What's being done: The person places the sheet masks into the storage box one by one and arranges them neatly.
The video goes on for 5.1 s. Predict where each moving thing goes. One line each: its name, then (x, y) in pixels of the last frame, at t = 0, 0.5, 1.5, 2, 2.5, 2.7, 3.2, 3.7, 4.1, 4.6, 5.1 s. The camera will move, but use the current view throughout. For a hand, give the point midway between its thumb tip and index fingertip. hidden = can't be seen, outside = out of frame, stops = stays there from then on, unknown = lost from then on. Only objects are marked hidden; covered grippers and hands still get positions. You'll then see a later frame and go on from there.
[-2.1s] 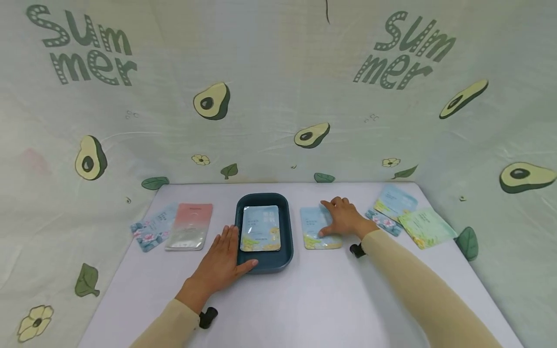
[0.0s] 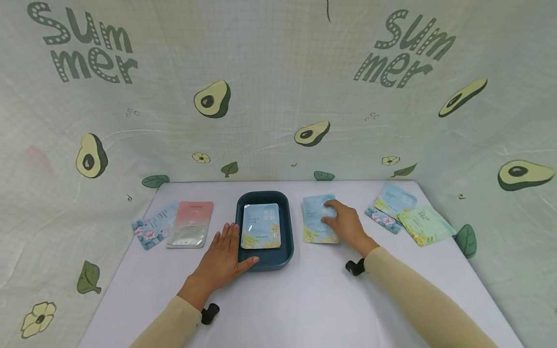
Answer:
light blue sheet mask with yellow flowers: (320, 219) (323, 213) (267, 216) (258, 221) (259, 221) (259, 222) stops
light blue sheet mask with yellow flowers: (395, 201) (395, 201) (395, 201) (395, 201) (395, 201) (395, 201) (395, 201) (395, 201) (395, 200) (380, 199) (336, 207)
right hand: (326, 214) (331, 205) (273, 206) (265, 210) (266, 212) (267, 211) (289, 199) (355, 204) (380, 209) (361, 211) (323, 232)

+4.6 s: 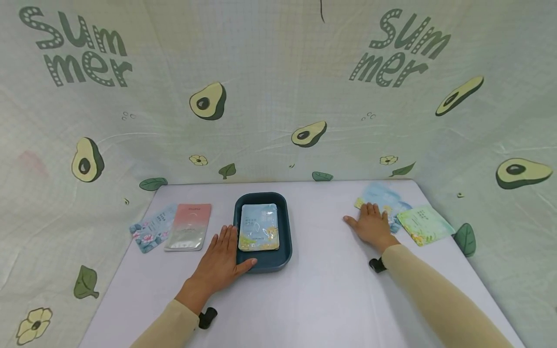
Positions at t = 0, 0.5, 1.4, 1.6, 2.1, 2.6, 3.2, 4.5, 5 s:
light blue sheet mask with yellow flowers: (378, 199) (334, 207) (320, 223) (320, 224) (320, 223) (320, 222) (318, 224) (313, 206) (294, 203)
right hand: (359, 212) (321, 233) (324, 219) (324, 220) (326, 221) (326, 223) (325, 218) (325, 199) (306, 196)

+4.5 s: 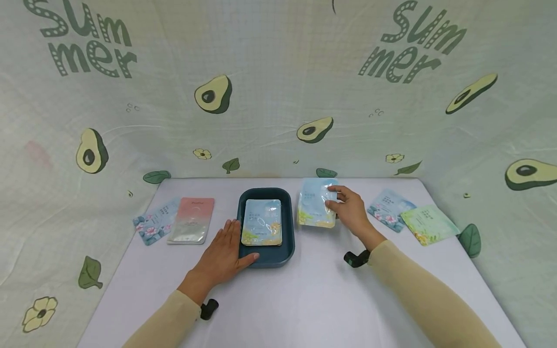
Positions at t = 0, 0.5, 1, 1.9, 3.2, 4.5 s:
light blue sheet mask with yellow flowers: (318, 203) (298, 199) (271, 211) (261, 218) stops
blue sheet mask with pink flowers: (391, 210) (391, 210) (391, 210) (391, 210) (394, 210) (325, 217)
right hand: (330, 196) (311, 193) (280, 202) (269, 211) (377, 215) (325, 228)

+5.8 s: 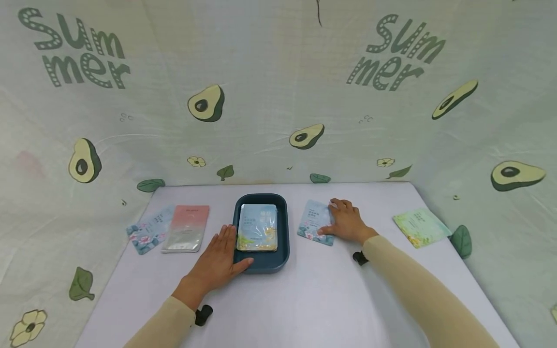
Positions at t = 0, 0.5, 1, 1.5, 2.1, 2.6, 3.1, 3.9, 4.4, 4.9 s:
blue sheet mask with pink flowers: (318, 222) (317, 222) (312, 225) (310, 225) (315, 218) (314, 217) (316, 218) (314, 218) (304, 203) (274, 211)
right hand: (326, 220) (324, 223) (319, 226) (320, 221) (328, 207) (326, 209) (326, 214) (326, 211) (318, 196) (284, 203)

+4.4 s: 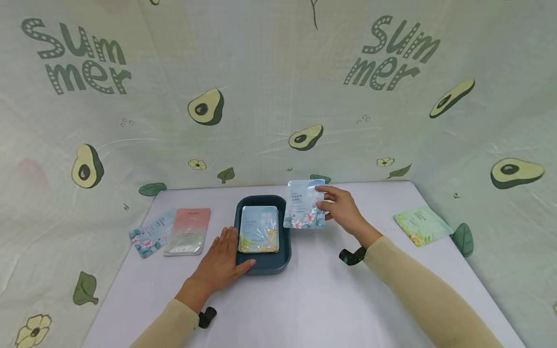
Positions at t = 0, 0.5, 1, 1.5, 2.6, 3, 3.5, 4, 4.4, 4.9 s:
blue sheet mask with pink flowers: (305, 204) (275, 212) (258, 221) (256, 225) stops
light green sheet mask: (423, 225) (423, 225) (423, 225) (423, 225) (423, 225) (415, 222) (337, 217) (322, 226) stops
right hand: (318, 197) (285, 204) (265, 213) (263, 217) (381, 213) (396, 221) (329, 234) (323, 219) (326, 222) (325, 224)

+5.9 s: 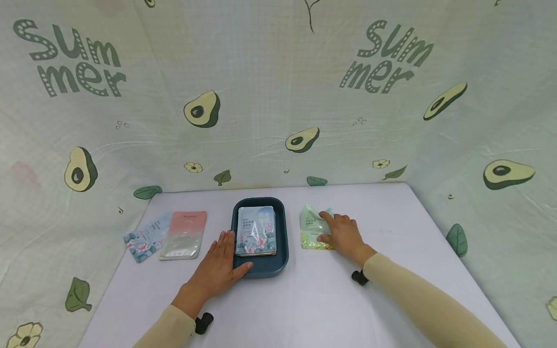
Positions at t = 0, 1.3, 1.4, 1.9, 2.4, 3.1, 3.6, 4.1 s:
light green sheet mask: (318, 228) (311, 213) (309, 211) (290, 208) (258, 218) (254, 225) stops
right hand: (321, 228) (323, 207) (321, 205) (300, 202) (267, 210) (262, 218) (276, 215) (279, 249)

